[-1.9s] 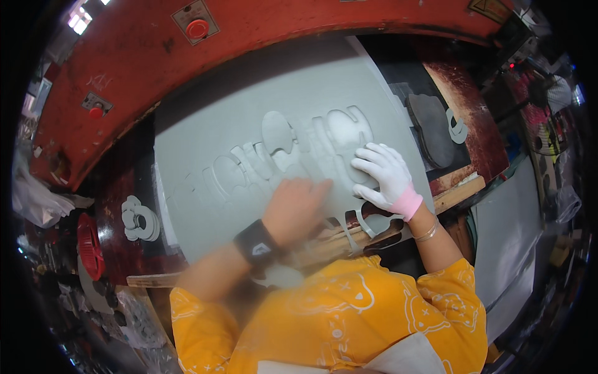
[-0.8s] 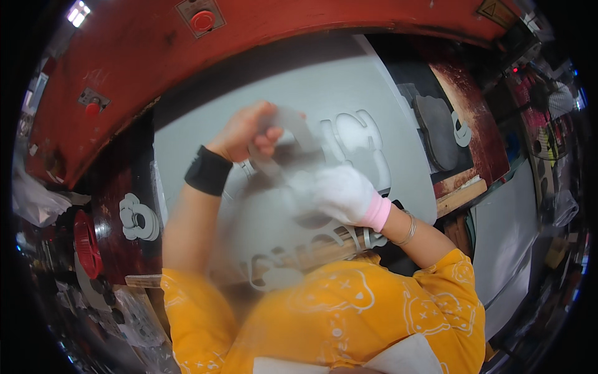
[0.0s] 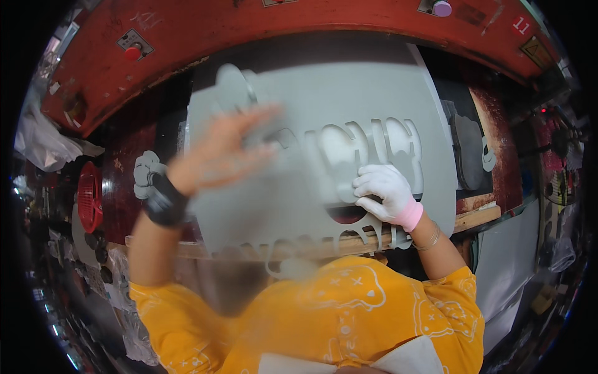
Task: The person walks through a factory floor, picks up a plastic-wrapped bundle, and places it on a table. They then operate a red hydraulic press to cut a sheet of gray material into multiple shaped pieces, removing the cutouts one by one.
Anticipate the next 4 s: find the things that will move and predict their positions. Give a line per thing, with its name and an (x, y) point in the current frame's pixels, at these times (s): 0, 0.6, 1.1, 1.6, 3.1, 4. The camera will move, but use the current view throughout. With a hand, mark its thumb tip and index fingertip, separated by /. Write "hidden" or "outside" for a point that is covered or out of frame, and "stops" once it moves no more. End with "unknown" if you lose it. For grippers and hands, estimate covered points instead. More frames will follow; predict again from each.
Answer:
large gray material sheet: (318, 154) (310, 154) (310, 154) (314, 152) (279, 148) (272, 161)
gray U-shaped cutout bunch: hidden (296, 195) (291, 185) (238, 100) hidden hidden
gray U-shaped cutout bunch: hidden hidden hidden hidden (225, 182) (106, 131)
left hand: (264, 155)/(276, 113) (300, 210)/(306, 178) (278, 192)/(300, 164) (227, 72)/(245, 72) (224, 165)/(240, 153) (90, 122)/(120, 97)
right hand: (359, 199)/(357, 189) (352, 195)/(352, 180) (321, 196)/(313, 181) (308, 203)/(296, 186) (259, 220)/(230, 198) (230, 180)/(216, 140)

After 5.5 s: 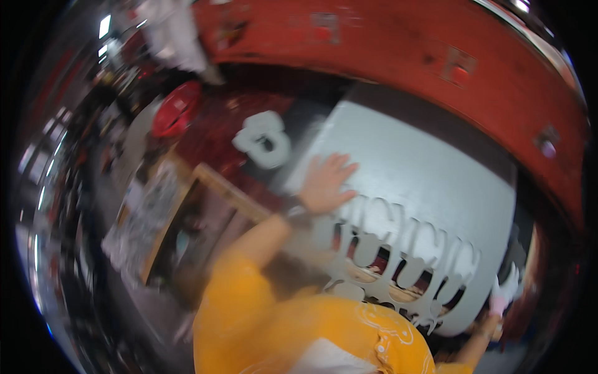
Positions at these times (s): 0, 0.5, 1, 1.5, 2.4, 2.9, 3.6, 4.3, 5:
dark sole-shaped cutting die: (514, 262) (456, 211) (383, 161) (379, 168) (338, 143) (338, 133) (370, 92) stops
large gray material sheet: (411, 210) (396, 197) (383, 173) (387, 176) (387, 181) (387, 172) (417, 151) stops
sliding press table with wooden rail: (322, 257) (322, 257) (322, 257) (322, 257) (322, 257) (322, 257) (359, 223) (393, 177) (377, 190)
left hand: (351, 195)/(353, 165) (362, 196)/(358, 168) (359, 206)/(360, 184) (324, 203)/(328, 189) (330, 197)/(324, 189) (330, 192)/(325, 184) (355, 193)/(350, 190) (374, 146)/(368, 145) (362, 166)/(356, 168)
right hand: (497, 279)/(515, 265) (511, 260)/(518, 239) (405, 193)/(416, 162) (387, 178)/(408, 144) (345, 147)/(371, 120) (347, 145)/(372, 118) (539, 149)/(558, 163) (454, 191)/(464, 180) (422, 154)/(435, 154)

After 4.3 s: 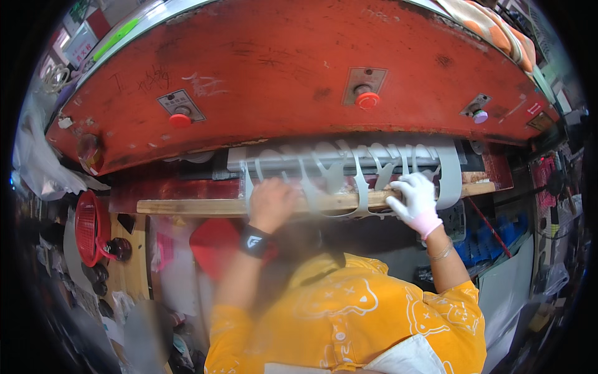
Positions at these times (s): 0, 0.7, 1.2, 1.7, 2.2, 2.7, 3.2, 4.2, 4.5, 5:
dark sole-shaped cutting die: (273, 170) (273, 170) (274, 201) (328, 217) (322, 175) hidden hidden (336, 179) (347, 207) (384, 218)
large gray material sheet: (346, 164) (346, 164) (346, 206) (340, 212) (344, 167) (344, 167) (344, 167) (344, 167) (347, 217) (344, 218)
sliding press table with wooden rail: (327, 203) (319, 229) (317, 290) (317, 290) (319, 278) (330, 219) (336, 197) (336, 304) stops
left hand: (295, 191)/(289, 192) (294, 218)/(289, 222) (292, 237)/(264, 207) (296, 257)/(269, 227) (300, 253)/(291, 240) (312, 210)/(303, 212) (306, 183)/(296, 184) (307, 228)/(294, 220) (312, 251)/(298, 221) (308, 256)/(295, 228)
right hand: (396, 193)/(401, 177) (351, 183)/(364, 172) (288, 220)/(291, 179) (335, 231)/(341, 199) (319, 191)/(330, 168) (481, 89)/(500, 94) (383, 200)/(389, 185) (315, 201)/(331, 164) (338, 231)/(344, 196) (369, 235)/(378, 210)

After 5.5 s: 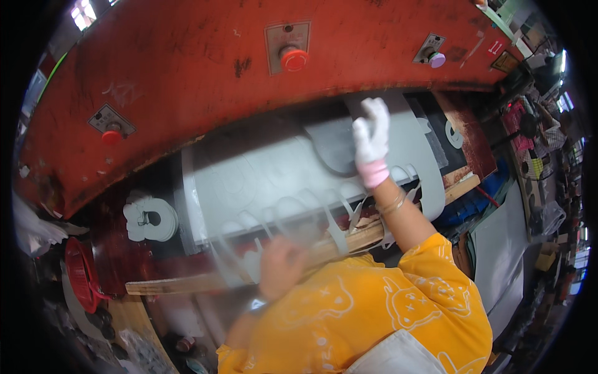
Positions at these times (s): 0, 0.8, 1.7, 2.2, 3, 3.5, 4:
dark sole-shaped cutting die: (335, 142) (335, 142) (335, 142) (327, 195) (386, 187) (362, 183) (391, 136)
large gray material sheet: (304, 173) (304, 173) (304, 173) (303, 200) (291, 210) (289, 212) (320, 182)
sliding press table with wooden rail: (318, 253) (304, 183) (312, 240) (315, 299) (315, 299) (315, 299) (341, 254)
left hand: (303, 249)/(299, 248) (273, 182)/(264, 186) (284, 251)/(278, 250) (297, 260)/(286, 234) (289, 269)/(278, 245) (274, 272)/(266, 253) (305, 257)/(298, 251)
right hand: (358, 122)/(370, 102) (406, 131)/(417, 122) (350, 160)/(365, 127) (325, 224)/(328, 180) (393, 202)/(385, 168) (355, 211)/(360, 187) (434, 110)/(445, 96)

